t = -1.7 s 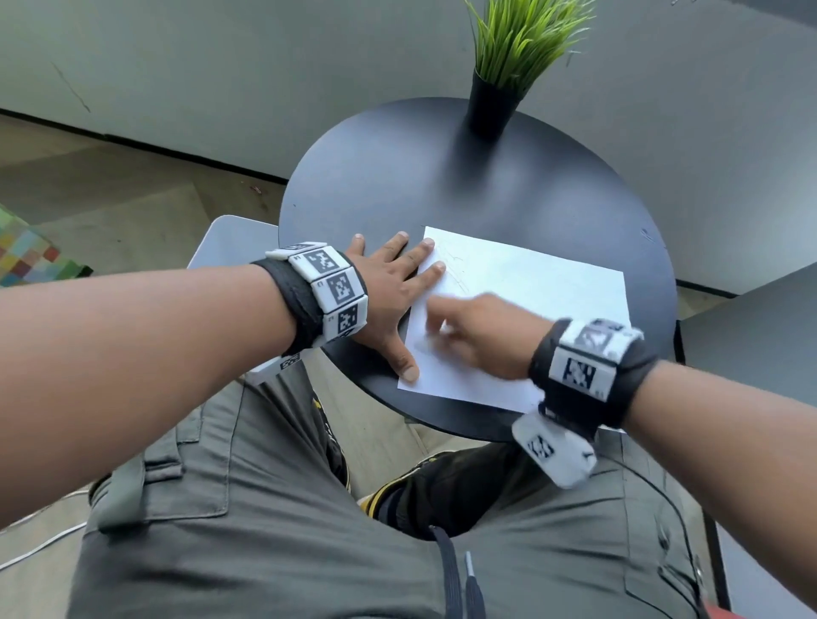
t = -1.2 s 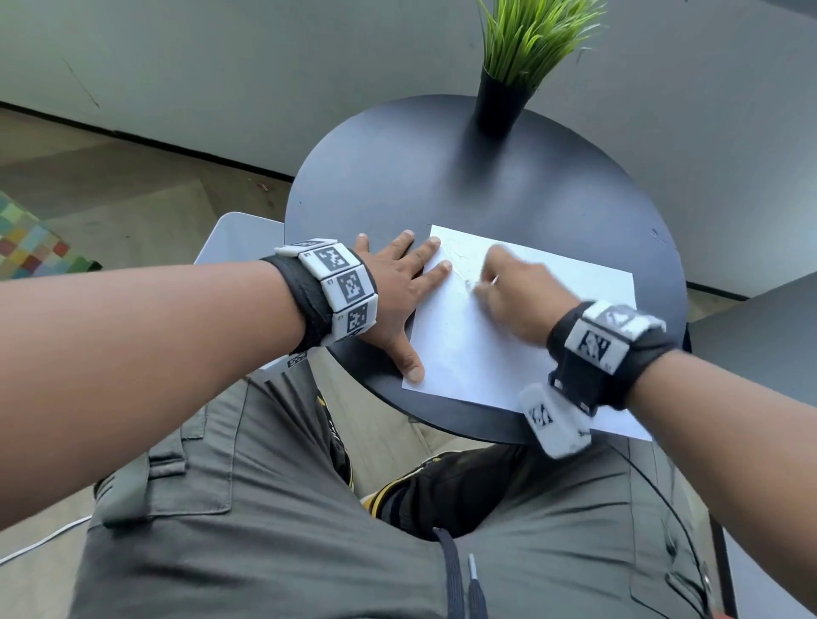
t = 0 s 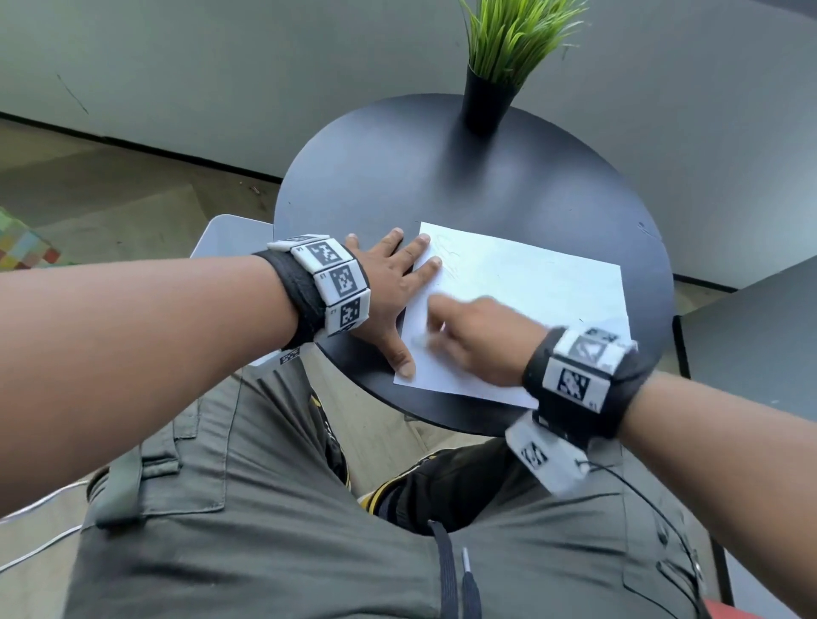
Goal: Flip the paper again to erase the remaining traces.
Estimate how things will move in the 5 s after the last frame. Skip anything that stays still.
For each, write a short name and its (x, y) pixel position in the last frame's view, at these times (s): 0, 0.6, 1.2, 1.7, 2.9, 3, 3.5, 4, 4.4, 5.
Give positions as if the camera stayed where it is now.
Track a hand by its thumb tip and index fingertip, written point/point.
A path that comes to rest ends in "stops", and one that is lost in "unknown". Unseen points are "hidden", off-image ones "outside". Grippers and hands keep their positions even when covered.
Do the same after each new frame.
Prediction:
white sheet of paper: (513, 314) (509, 328) (513, 331) (527, 371) stops
small white eraser: (435, 334) (458, 288) (468, 284) (443, 280) (438, 304) (458, 271) (463, 274) (469, 276) (435, 330) hidden
left hand: (415, 375)/(434, 255) (411, 378)/(436, 255) (438, 331)/(430, 240) (436, 364)/(446, 248) (435, 362)/(444, 247) (435, 363)/(444, 246) (434, 364)/(444, 246) (436, 366)/(447, 248) (434, 367)/(455, 256) (431, 364)/(452, 255)
right hand: (427, 337)/(440, 330) (455, 286)/(463, 283) (470, 283)/(478, 282) (446, 287)/(451, 275) (453, 311)/(444, 300) (469, 273)/(474, 265) (453, 346)/(446, 337) (475, 280)/(492, 277) (454, 332)/(456, 324) (455, 329)/(451, 316)

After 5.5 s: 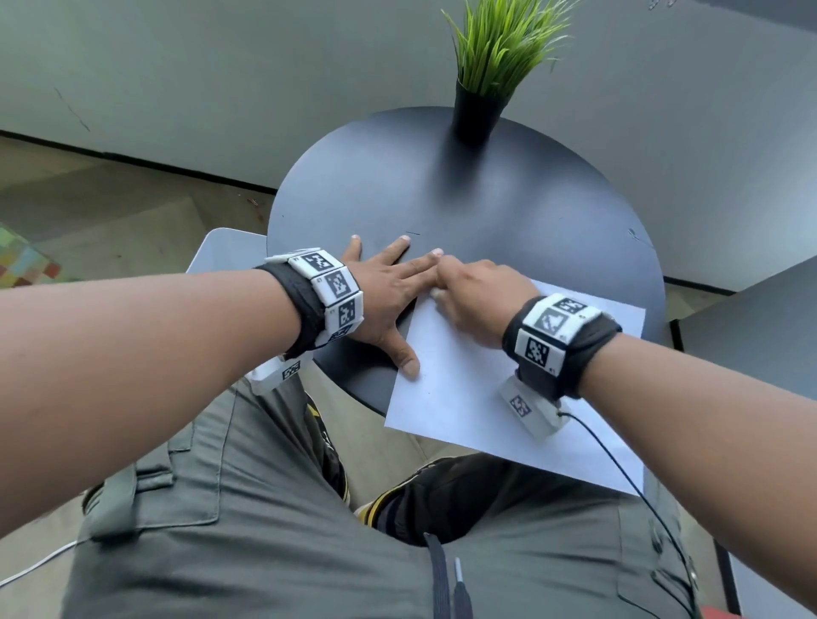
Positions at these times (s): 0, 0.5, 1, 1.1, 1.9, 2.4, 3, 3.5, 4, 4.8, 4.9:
small white eraser: hidden hidden (455, 318) (480, 289) (439, 361) (487, 308) (471, 329) (477, 312) (482, 297) (501, 293) (465, 322)
left hand: (420, 378)/(448, 265) (419, 383)/(449, 268) (418, 380)/(455, 273) (419, 378)/(456, 272) (416, 381)/(454, 274) (452, 390)/(460, 277) (443, 396)/(458, 276) (441, 397)/(457, 277) (442, 394)/(456, 276) (444, 398)/(470, 285) (443, 398)/(469, 286)
right hand: (435, 292)/(443, 269) (456, 323)/(462, 313) (465, 328)/(465, 318) (489, 289)/(501, 285) (457, 362)/(468, 356) (485, 308)/(500, 305) (477, 328)/(492, 330) (463, 354)/(462, 344) (488, 299)/(503, 295) (505, 295)/(520, 295) (469, 326)/(480, 321)

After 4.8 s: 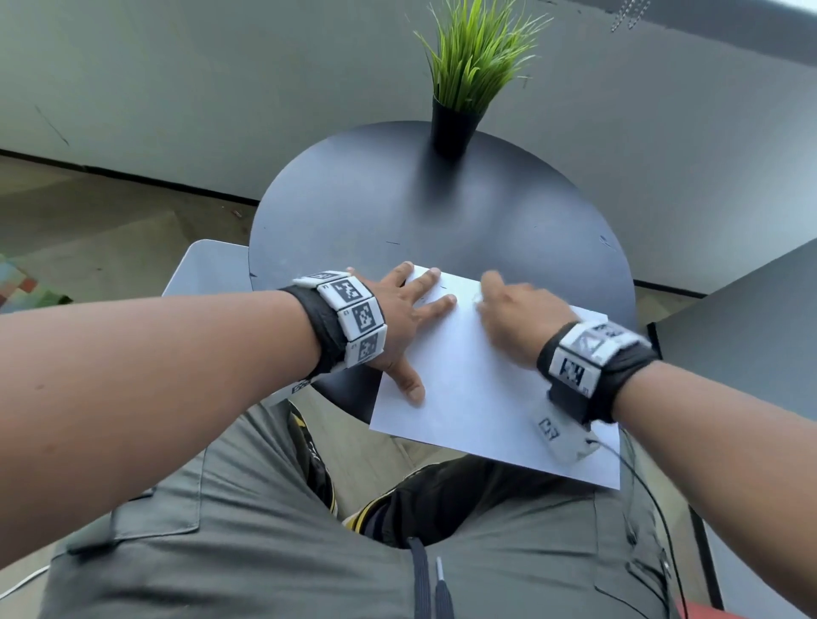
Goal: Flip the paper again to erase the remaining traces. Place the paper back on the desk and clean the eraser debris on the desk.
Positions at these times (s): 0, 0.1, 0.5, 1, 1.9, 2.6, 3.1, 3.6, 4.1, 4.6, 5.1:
white sheet of paper: (500, 373) (501, 373) (500, 374) (499, 373) (502, 369) (504, 371) (503, 369) (502, 367) (498, 372) (472, 366) (465, 349)
small white eraser: (479, 299) (445, 327) (470, 325) (501, 312) (541, 306) (465, 365) (465, 356) (464, 347) (573, 300) (604, 295) (603, 288)
left hand: (426, 402)/(450, 291) (424, 402)/(449, 292) (425, 402)/(450, 292) (428, 402)/(449, 292) (427, 402)/(449, 294) (426, 402)/(448, 293) (426, 401)/(447, 292) (427, 401)/(448, 291) (422, 400)/(447, 291) (398, 310)/(416, 262) (385, 284)/(383, 280)
right hand: (483, 301)/(497, 300) (449, 331)/(459, 326) (475, 329)/(490, 327) (506, 314)/(520, 316) (548, 306)/(561, 312) (477, 368)/(491, 362) (464, 361)/(477, 354) (474, 349)/(486, 344) (575, 297)/(591, 304) (596, 307)/(605, 285) (549, 322)/(585, 288)

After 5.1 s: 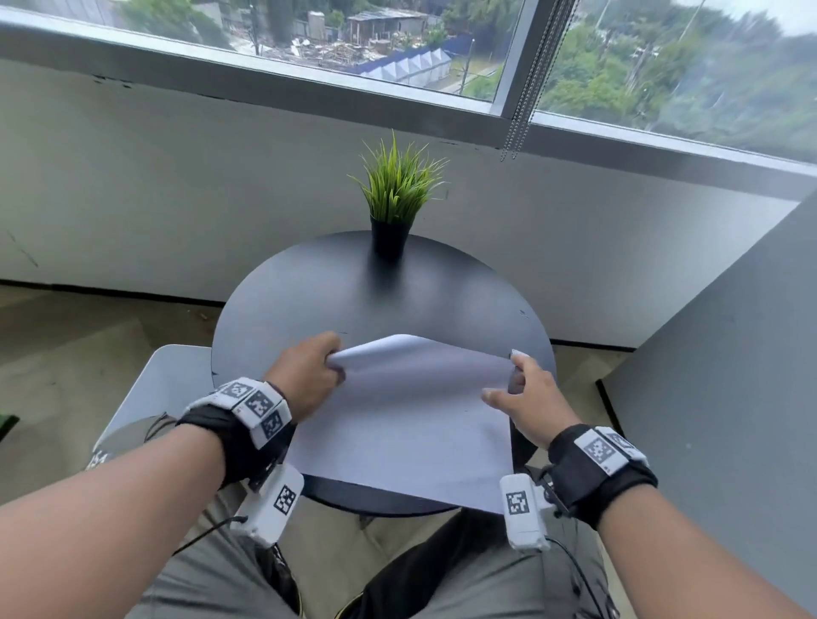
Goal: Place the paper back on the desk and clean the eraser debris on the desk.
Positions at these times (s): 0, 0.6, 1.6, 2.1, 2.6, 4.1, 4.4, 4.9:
white sheet of paper: (408, 421) (401, 336) (418, 276) (416, 281) (400, 294) stops
small white eraser: (518, 355) (518, 355) (518, 355) (501, 317) (505, 325) stops
left hand: (335, 370)/(332, 366) (318, 333)/(322, 308) (366, 321)/(387, 309) (368, 333)/(387, 319) (351, 339)/(351, 341) (360, 426)/(371, 372) (376, 382)/(354, 334) (367, 384)/(372, 352)
right hand: (479, 388)/(509, 355) (491, 337)/(491, 341) (506, 294)/(506, 286) (498, 321)/(505, 321) (467, 390)/(488, 356) (391, 449)/(410, 394) (358, 483)/(389, 421) (393, 419)/(426, 380)

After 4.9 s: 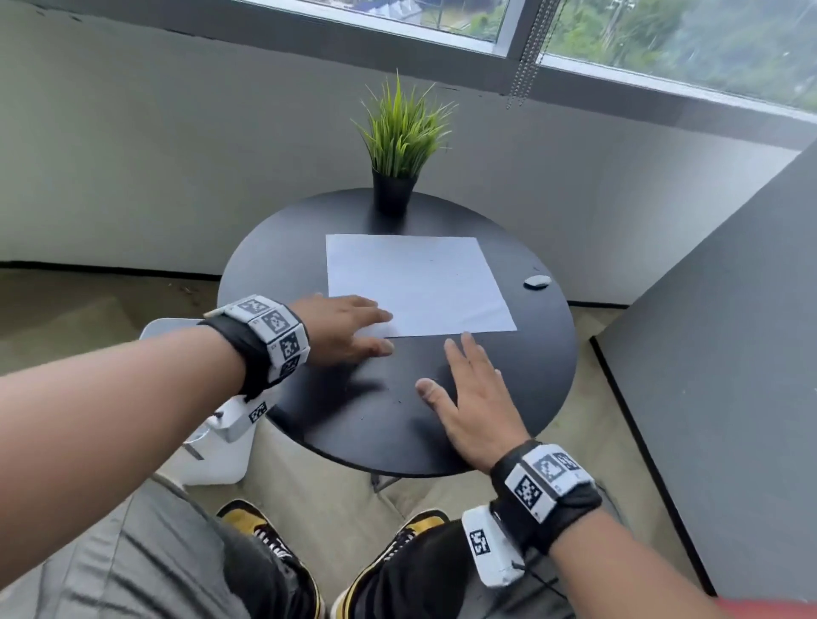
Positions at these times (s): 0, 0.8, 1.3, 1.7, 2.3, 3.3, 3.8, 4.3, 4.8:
white plastic waste bin: (204, 415) (204, 415) (204, 415) (204, 415) (185, 395) (240, 461) (240, 483) (236, 476) (218, 474)
left hand: (393, 346)/(390, 314) (338, 319)/(315, 286) (352, 374)/(343, 327) (227, 292)/(234, 279) (146, 406)/(128, 421) (186, 444)/(173, 452) (210, 465)/(200, 474) (191, 466)/(184, 478) (188, 459)/(180, 477)
right hand: (422, 381)/(450, 340) (370, 419)/(405, 358) (449, 374)/(470, 350) (496, 362)/(514, 351) (350, 414)/(365, 361) (322, 465)/(358, 389) (238, 487)/(290, 408) (246, 462)/(286, 393) (196, 504)/(206, 423)

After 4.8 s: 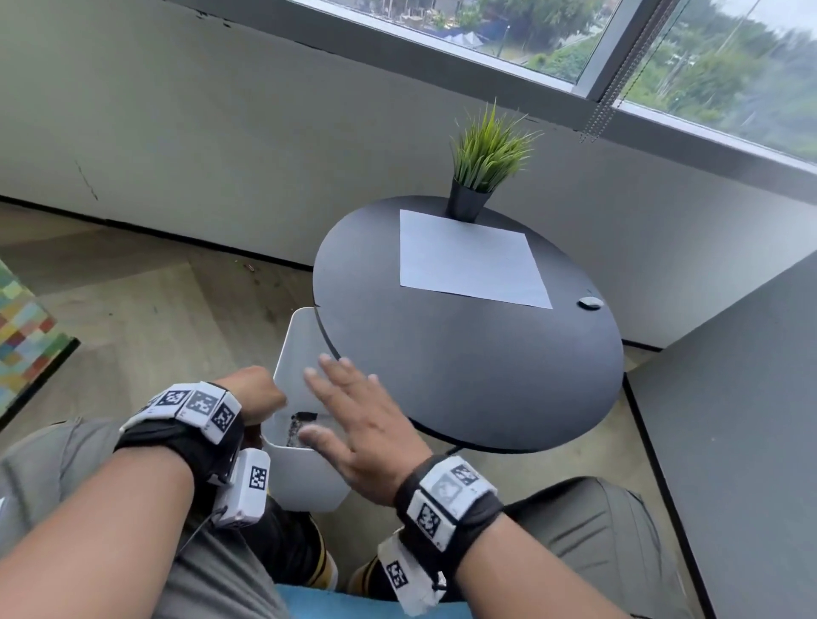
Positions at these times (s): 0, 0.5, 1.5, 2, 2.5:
white plastic waste bin: (306, 415) (325, 427) (340, 405) (333, 414) (321, 417)
left hand: (278, 400)/(270, 414) (292, 400)/(279, 408) (298, 393)/(285, 410) (290, 396)/(278, 411) (285, 389)/(284, 398)
right hand: (309, 425)/(316, 365) (352, 444)/(376, 379) (504, 343)/(535, 345) (397, 337)/(429, 318) (350, 374)/(375, 334)

